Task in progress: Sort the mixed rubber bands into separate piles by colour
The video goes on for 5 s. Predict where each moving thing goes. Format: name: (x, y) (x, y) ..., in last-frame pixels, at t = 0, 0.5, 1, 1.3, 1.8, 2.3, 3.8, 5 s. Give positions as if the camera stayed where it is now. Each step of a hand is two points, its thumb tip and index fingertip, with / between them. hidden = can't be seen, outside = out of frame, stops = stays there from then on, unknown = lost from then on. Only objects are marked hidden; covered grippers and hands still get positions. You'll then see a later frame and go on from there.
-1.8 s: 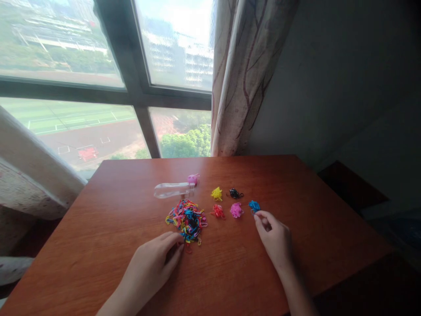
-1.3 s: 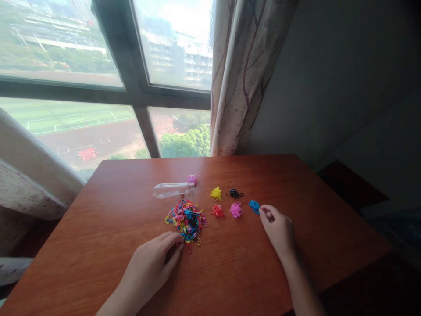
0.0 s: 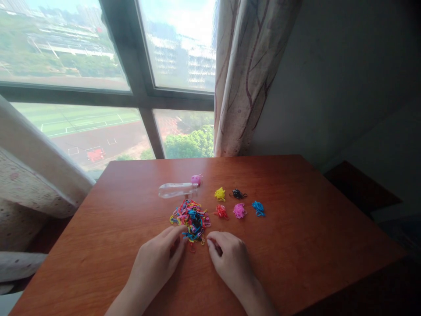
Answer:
black rubber band: hidden hidden (206, 209) (199, 219) (207, 210) (243, 189) hidden hidden
left hand: (183, 239)/(188, 231) (180, 239)/(185, 235) (201, 210)/(205, 212) (194, 221)/(198, 224) (203, 212)/(207, 214) (237, 192)/(237, 189) (181, 242)/(185, 244) (181, 244)/(187, 245)
right hand: (213, 241)/(208, 247) (213, 242)/(208, 247) (213, 243)/(208, 246) (213, 242)/(208, 246) (213, 243)/(208, 247) (212, 243)/(208, 246) (245, 202)/(237, 202) (214, 233)/(209, 230)

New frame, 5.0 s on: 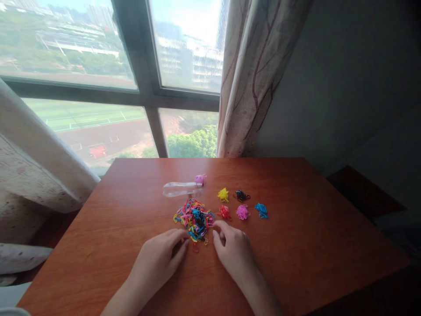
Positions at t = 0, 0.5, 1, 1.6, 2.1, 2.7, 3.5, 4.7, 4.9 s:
red rubber band: (195, 249) (195, 249) (195, 249) (198, 250) (210, 235) (226, 213) hidden hidden hidden
yellow rubber band: hidden hidden hidden hidden hidden hidden hidden (209, 215) (219, 193)
left hand: (185, 243)/(190, 244) (187, 248)/(192, 251) (187, 247)/(190, 251) (187, 245)/(191, 248) (188, 244)/(191, 248) (186, 245)/(192, 249) (187, 242)/(192, 243) (203, 219)/(206, 221) (215, 196)/(216, 200)
right hand: (217, 233)/(212, 230) (211, 242)/(202, 240) (202, 256)/(199, 253) (204, 250)/(199, 252) (214, 237)/(210, 238) (230, 215)/(227, 215) (218, 238)/(214, 244) stops

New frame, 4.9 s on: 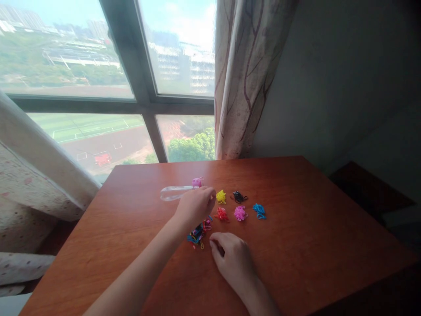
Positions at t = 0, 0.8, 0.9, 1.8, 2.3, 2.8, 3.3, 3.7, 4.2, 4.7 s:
blue rubber band: hidden hidden hidden hidden hidden hidden (199, 255) (199, 255) (198, 255) (234, 231)
left hand: (212, 199)/(213, 202) (212, 194)/(212, 196) (207, 197)/(207, 200) (181, 240)/(185, 240) (177, 240)/(182, 234) (184, 245)/(188, 241) (182, 241)/(187, 240) (178, 240)/(184, 235) (178, 249)/(181, 250) (182, 249)/(186, 250)
right hand: (216, 242)/(210, 246) (217, 243)/(210, 247) (216, 244)/(210, 247) (207, 238)/(199, 226) (207, 241)/(198, 239) (198, 243)/(190, 234) (206, 235)/(201, 236) (210, 242)/(204, 243) (206, 255)/(201, 254) (240, 233)/(239, 234)

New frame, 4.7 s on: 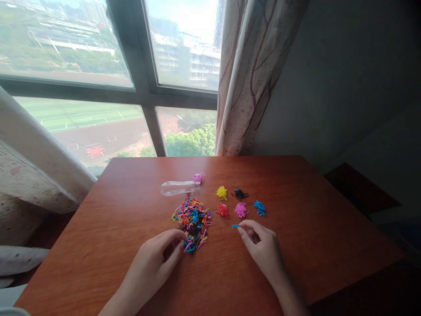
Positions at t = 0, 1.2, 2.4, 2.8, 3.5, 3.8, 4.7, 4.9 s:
left hand: (184, 244)/(187, 245) (184, 250)/(186, 251) (185, 238)/(187, 236) (194, 250)/(197, 252) (181, 244)/(183, 243) (185, 247)/(188, 243) stops
right hand: (241, 229)/(240, 230) (226, 229)/(223, 232) (213, 241)/(209, 244) (214, 241)/(211, 248) (214, 241)/(211, 247) (213, 241)/(210, 246) stops

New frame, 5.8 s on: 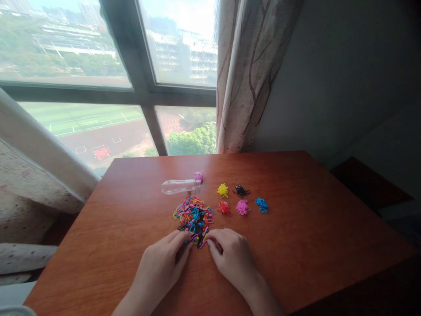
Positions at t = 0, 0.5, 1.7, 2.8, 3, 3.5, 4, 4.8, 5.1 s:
pink rubber band: hidden (191, 238) (251, 205) hidden hidden hidden hidden hidden hidden
left hand: (188, 244)/(193, 241) (187, 243)/(191, 242) (248, 207)/(247, 209) (212, 207)/(214, 211) (189, 220)/(193, 222) (176, 246)/(183, 244) (180, 243)/(186, 245) stops
right hand: (212, 241)/(206, 242) (213, 241)/(207, 242) (215, 241)/(211, 245) (214, 241)/(207, 242) (212, 241)/(206, 242) (199, 244)/(194, 243) (199, 244)/(192, 243) (199, 235)/(198, 238) (198, 231)/(194, 232)

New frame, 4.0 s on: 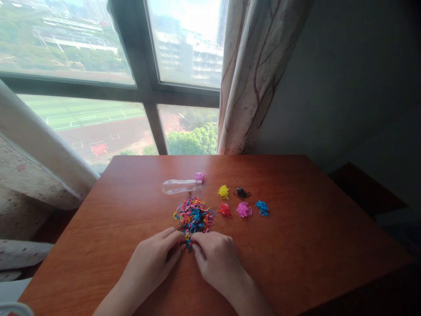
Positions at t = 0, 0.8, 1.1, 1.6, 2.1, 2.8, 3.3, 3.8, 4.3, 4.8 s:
blue rubber band: hidden hidden (192, 227) (195, 229) (232, 216) (265, 210) hidden hidden hidden hidden
yellow rubber band: hidden hidden hidden hidden hidden hidden hidden hidden (191, 245) (194, 236)
left hand: (180, 244)/(186, 246) (182, 244)/(186, 247) (182, 244)/(187, 245) (182, 244)/(185, 247) (182, 245)/(185, 247) (183, 244)/(186, 246) (183, 245)/(187, 245) (181, 247)/(186, 246) (184, 248)/(191, 251) (191, 237)/(194, 240)
right hand: (199, 245)/(192, 244) (199, 236)/(198, 240) (198, 232)/(194, 233) (202, 231)/(198, 236) (238, 217)/(236, 221) (268, 211)/(267, 213) (219, 236)/(216, 241) (215, 241)/(209, 243) (214, 241)/(211, 247) (214, 243)/(209, 247)

